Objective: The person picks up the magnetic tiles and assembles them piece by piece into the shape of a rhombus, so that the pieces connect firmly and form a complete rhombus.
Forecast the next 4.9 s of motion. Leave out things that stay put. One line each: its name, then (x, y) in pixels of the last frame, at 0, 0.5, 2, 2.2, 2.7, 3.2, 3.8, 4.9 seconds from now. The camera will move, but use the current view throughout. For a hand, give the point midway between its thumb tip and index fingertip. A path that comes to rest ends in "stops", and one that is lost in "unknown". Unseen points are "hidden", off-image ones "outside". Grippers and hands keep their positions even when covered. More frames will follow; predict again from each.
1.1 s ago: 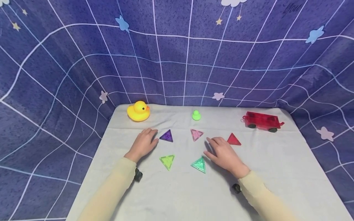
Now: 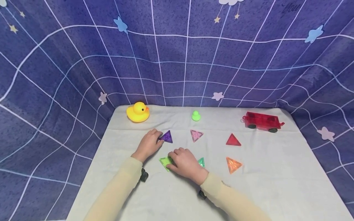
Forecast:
lime green triangular magnetic tile: (166, 162) (166, 162) (166, 155) (166, 153) (166, 150) (167, 146) (166, 143) (167, 143)
left hand: (159, 137) (162, 137) (156, 142) (155, 142) (155, 143) stops
right hand: (165, 161) (163, 164) (166, 157) (166, 155) (167, 151) (168, 149) stops

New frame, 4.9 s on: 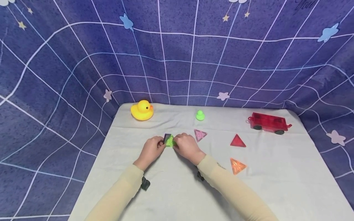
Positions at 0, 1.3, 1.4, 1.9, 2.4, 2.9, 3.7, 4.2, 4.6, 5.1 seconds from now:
pink triangular magnetic tile: (200, 134) (200, 134) (199, 135) (199, 135) (200, 135) (203, 137) (201, 139) (194, 138) (188, 137) (180, 138)
right hand: (170, 145) (196, 134) (196, 135) (198, 135) (199, 136) (203, 137) (201, 140) (195, 141) (188, 140) (180, 142)

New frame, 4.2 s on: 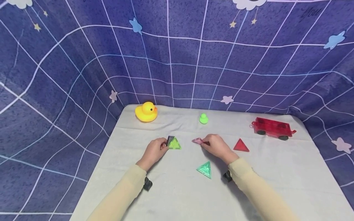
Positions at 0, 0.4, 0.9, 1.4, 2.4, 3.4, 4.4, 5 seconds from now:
pink triangular magnetic tile: (198, 141) (192, 140) (184, 140) (180, 140) stops
left hand: (164, 146) (164, 146) (164, 146) (164, 146) (164, 147) (164, 146) (180, 156) (199, 169)
right hand: (198, 143) (191, 143) (183, 144) (179, 143) (176, 144) (175, 146) (200, 139) (231, 139)

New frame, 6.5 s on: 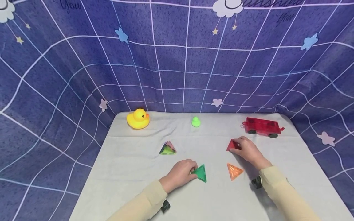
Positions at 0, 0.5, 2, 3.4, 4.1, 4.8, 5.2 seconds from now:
teal green triangular magnetic tile: (201, 173) (200, 175) (194, 154) (194, 149) stops
red triangular magnetic tile: (232, 145) (233, 146) (215, 148) (199, 151) stops
left hand: (192, 174) (189, 175) (185, 159) (187, 156) stops
right hand: (228, 145) (229, 145) (211, 147) (195, 152) (195, 152) (201, 153) (214, 155)

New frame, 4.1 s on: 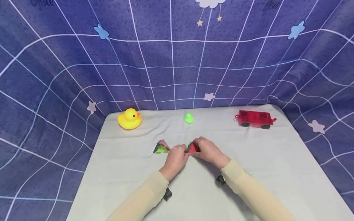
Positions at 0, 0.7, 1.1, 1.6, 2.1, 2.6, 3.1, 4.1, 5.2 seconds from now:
orange triangular magnetic tile: (228, 167) (228, 167) (228, 167) (228, 167) (228, 165) (228, 166) (228, 162) (219, 152) (204, 148)
right hand: (188, 149) (195, 150) (208, 151) (220, 157) (227, 164) (228, 166) (226, 162) (219, 154) (205, 154)

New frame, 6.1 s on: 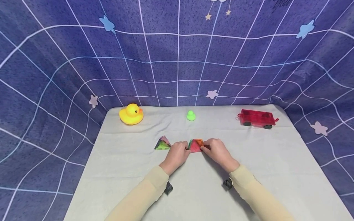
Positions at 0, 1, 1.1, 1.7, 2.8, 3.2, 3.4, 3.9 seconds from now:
left hand: (185, 151) (186, 151) (186, 150) (186, 150) (173, 140) (156, 135) (158, 137) (157, 141)
right hand: (198, 148) (197, 149) (197, 149) (197, 149) (197, 141) (191, 141) (190, 142) (198, 143)

